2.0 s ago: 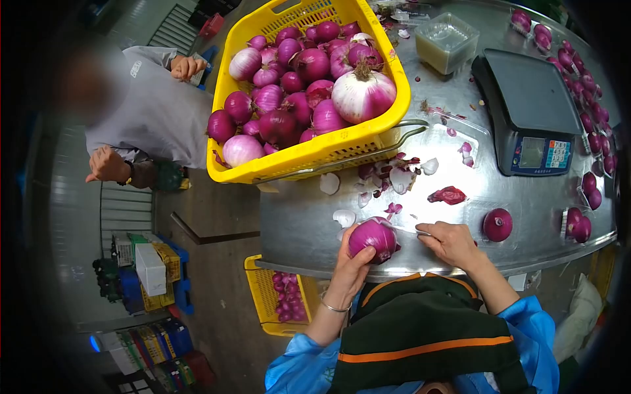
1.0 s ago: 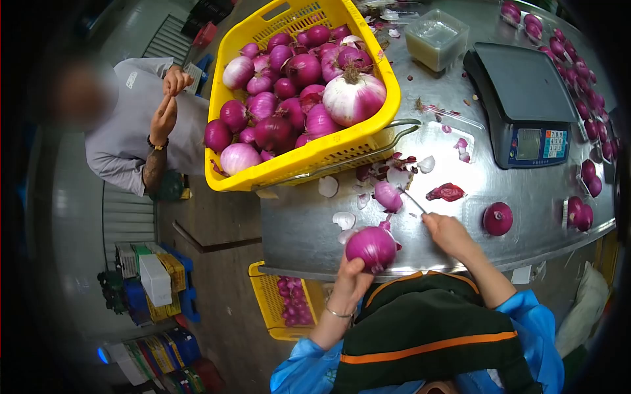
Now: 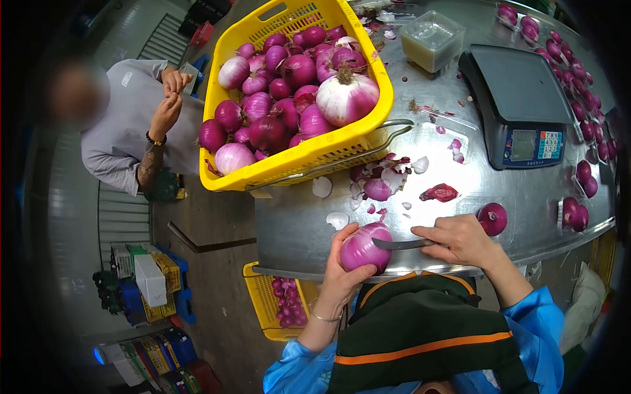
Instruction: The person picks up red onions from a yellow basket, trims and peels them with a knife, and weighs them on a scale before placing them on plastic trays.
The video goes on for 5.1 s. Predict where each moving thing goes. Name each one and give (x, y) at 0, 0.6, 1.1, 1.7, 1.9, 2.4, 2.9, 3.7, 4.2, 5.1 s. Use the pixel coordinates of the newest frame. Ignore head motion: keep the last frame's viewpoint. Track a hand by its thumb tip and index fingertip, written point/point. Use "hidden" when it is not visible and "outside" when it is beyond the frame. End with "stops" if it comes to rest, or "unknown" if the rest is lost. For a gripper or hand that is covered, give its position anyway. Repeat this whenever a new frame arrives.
light purple peeled onion: (365, 250) (382, 258) (387, 268) (386, 260) (376, 257) (375, 270) (372, 268) (383, 254) (404, 259) (511, 220)
trimmed red onion: (492, 219) (492, 219) (492, 219) (492, 219) (492, 219) (492, 219) (492, 219) (492, 219) (492, 219) (506, 216)
curved knife with red handle: (419, 243) (411, 235) (418, 222) (418, 223) (407, 230) (400, 261) (406, 252) (419, 242) (446, 239) (517, 214)
left hand: (376, 268)/(356, 225) (378, 269)/(374, 230) (392, 299)/(369, 228) (395, 287)/(368, 226) (377, 274)/(360, 226) (355, 286)/(368, 240) (371, 293)/(356, 237) (367, 278)/(365, 228) (401, 280)/(372, 241) (472, 248)/(489, 207)
right hand: (426, 249)/(420, 232) (398, 257)/(390, 233) (404, 241)/(400, 225) (399, 261)/(404, 248) (399, 241)/(401, 223) (409, 262)/(388, 235) (414, 260)/(399, 228) (403, 266)/(389, 236) (434, 248)/(428, 230) (505, 226)/(517, 208)

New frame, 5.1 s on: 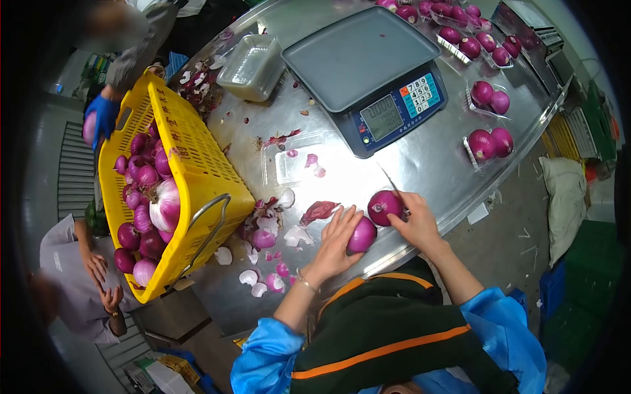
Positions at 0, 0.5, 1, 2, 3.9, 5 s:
light purple peeled onion: (360, 234) (405, 199) (469, 102) (459, 117) stops
trimmed red onion: (385, 208) (427, 177) (491, 108) (481, 129) stops
curved knife with red handle: (400, 197) (480, 179) (516, 143) (426, 231) hidden (247, 300)
clear plastic tray: (375, 219) (412, 191) (479, 112) (469, 124) stops
left hand: (362, 257)/(357, 212) (405, 207)/(368, 182) (472, 141)/(457, 112) (376, 248)/(369, 220) unknown
right hand: (391, 217)/(397, 192) (475, 167)/(475, 162) (523, 139)/(518, 137) (409, 240)/(406, 232) unknown

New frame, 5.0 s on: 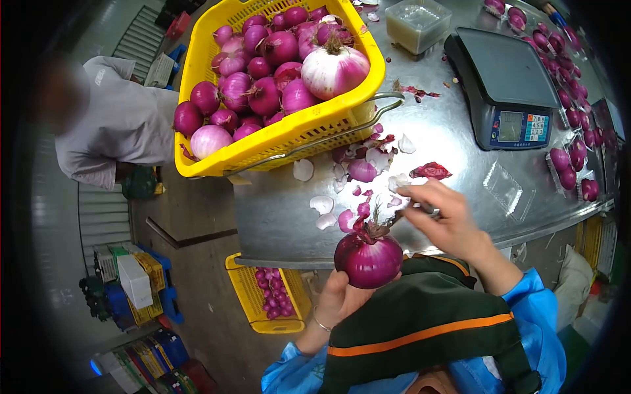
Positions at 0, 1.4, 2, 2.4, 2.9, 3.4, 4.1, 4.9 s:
large dark red onion: (369, 257) (360, 284) (354, 266) (363, 225) (358, 249) (341, 253) (360, 258) (355, 286)
curved knife with red handle: (406, 211) (412, 233) (419, 229) (408, 207) (390, 245) (387, 240) (433, 222) (418, 207)
left hand: (345, 277)/(373, 235) (374, 320)/(334, 244) (380, 296)/(319, 238) (377, 267)/(333, 203) (379, 284)/(331, 219) (373, 256)/(321, 254) (376, 290)/(337, 221) (347, 319)/(341, 243)
right hand: (406, 219)/(400, 200) (423, 245)/(405, 206) (404, 240)/(393, 203) (398, 216)/(373, 206) (407, 239)/(379, 209) (400, 242)/(378, 210) (400, 263)/(383, 225) (418, 236)/(400, 205)

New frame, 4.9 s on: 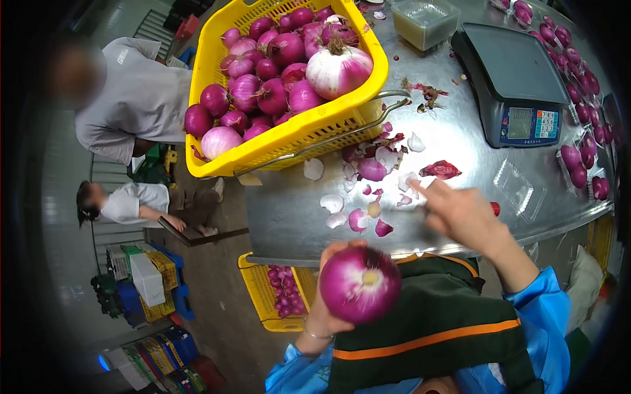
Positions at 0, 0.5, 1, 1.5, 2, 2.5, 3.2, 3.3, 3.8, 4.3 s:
large dark red onion: (360, 285) (347, 250) (378, 222) (376, 239) (349, 240) (350, 239) (350, 239) stops
curved knife with red handle: (424, 206) (435, 203) (420, 199) (428, 199) (421, 256) (417, 261) (454, 215) (457, 224) (418, 265) (418, 268)
left hand: (350, 317)/(348, 242) (305, 251)/(366, 221) (378, 257)/(356, 209) (382, 273)/(351, 214) (368, 275)/(318, 222) (374, 272)/(316, 222) (373, 268)/(320, 224) (371, 267)/(316, 223) (375, 277)/(315, 228) (363, 276)/(319, 229)
right hand: (424, 235)/(405, 203) (409, 229)/(407, 203) (402, 209)/(392, 212) (411, 231)/(398, 209) (420, 270)/(420, 249) (420, 272)/(423, 252) (440, 239)/(427, 242) (447, 234)/(431, 237) (420, 275)/(425, 260) (422, 277)/(425, 261)

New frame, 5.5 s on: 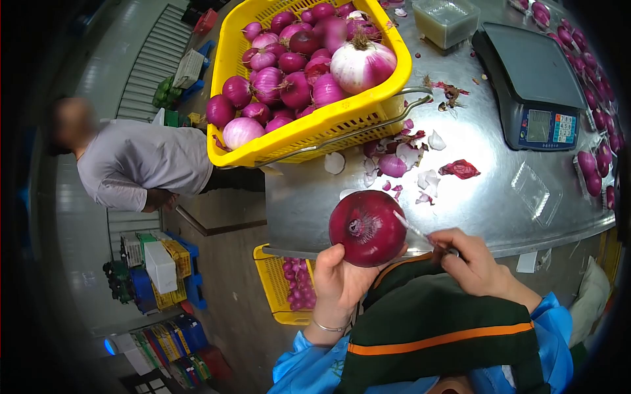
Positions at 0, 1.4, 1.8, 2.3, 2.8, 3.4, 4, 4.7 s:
large dark red onion: (368, 229) (355, 241) (358, 243) (360, 239) (367, 237) (368, 238) (377, 229) (383, 237)
curved knife with red handle: (434, 243) (425, 266) (437, 238) (421, 259) (425, 245) (427, 244) (421, 229) (443, 232)
left hand: (343, 249)/(360, 205) (383, 271)/(315, 221) (387, 270)/(318, 222) (388, 264)/(321, 221) (390, 258)/(334, 218) (390, 255)/(340, 218) (383, 245)/(363, 218) (387, 254)/(375, 214)
right hand: (440, 260)/(429, 237) (429, 277)/(426, 259) (433, 257)/(433, 242) (428, 271)/(427, 254) (428, 251)/(430, 239) (432, 254)/(431, 240) (427, 225)/(431, 226) (444, 240)/(444, 222)

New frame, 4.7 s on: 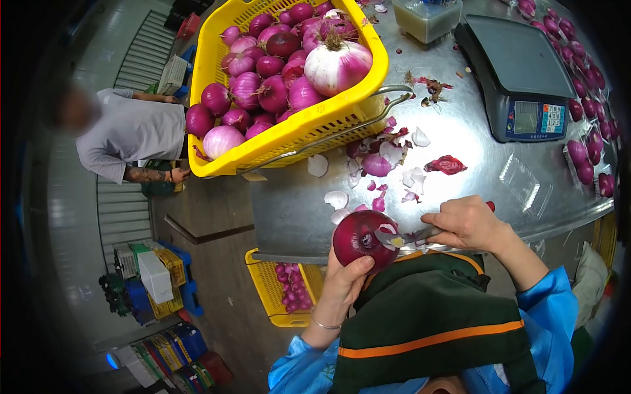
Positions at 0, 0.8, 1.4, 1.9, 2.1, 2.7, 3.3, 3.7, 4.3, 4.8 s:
large dark red onion: (366, 241) (379, 242) (368, 232) (374, 232) (361, 223) (362, 233) (360, 231) (365, 241) (355, 233) (363, 235)
curved knife with red handle: (429, 232) (423, 202) (417, 225) (425, 194) (427, 213) (423, 230) (406, 215) (417, 207) (402, 218) (397, 239)
left hand: (370, 259)/(358, 218) (387, 264)/(367, 221) (385, 246)/(352, 215) (378, 253)/(363, 211) (352, 236)/(359, 206) (368, 245)/(354, 214) (360, 231)/(355, 211) (365, 249)/(361, 226) (366, 243)/(344, 218) (383, 250)/(351, 217)
right hand: (430, 241)/(429, 222) (425, 201)/(430, 207) (411, 231)/(419, 226) (427, 204)/(427, 210) (431, 221)/(428, 213) (426, 237)/(423, 217) (402, 221)/(411, 217) (423, 216)/(420, 210) (402, 224)/(409, 223) (399, 236)/(383, 216)

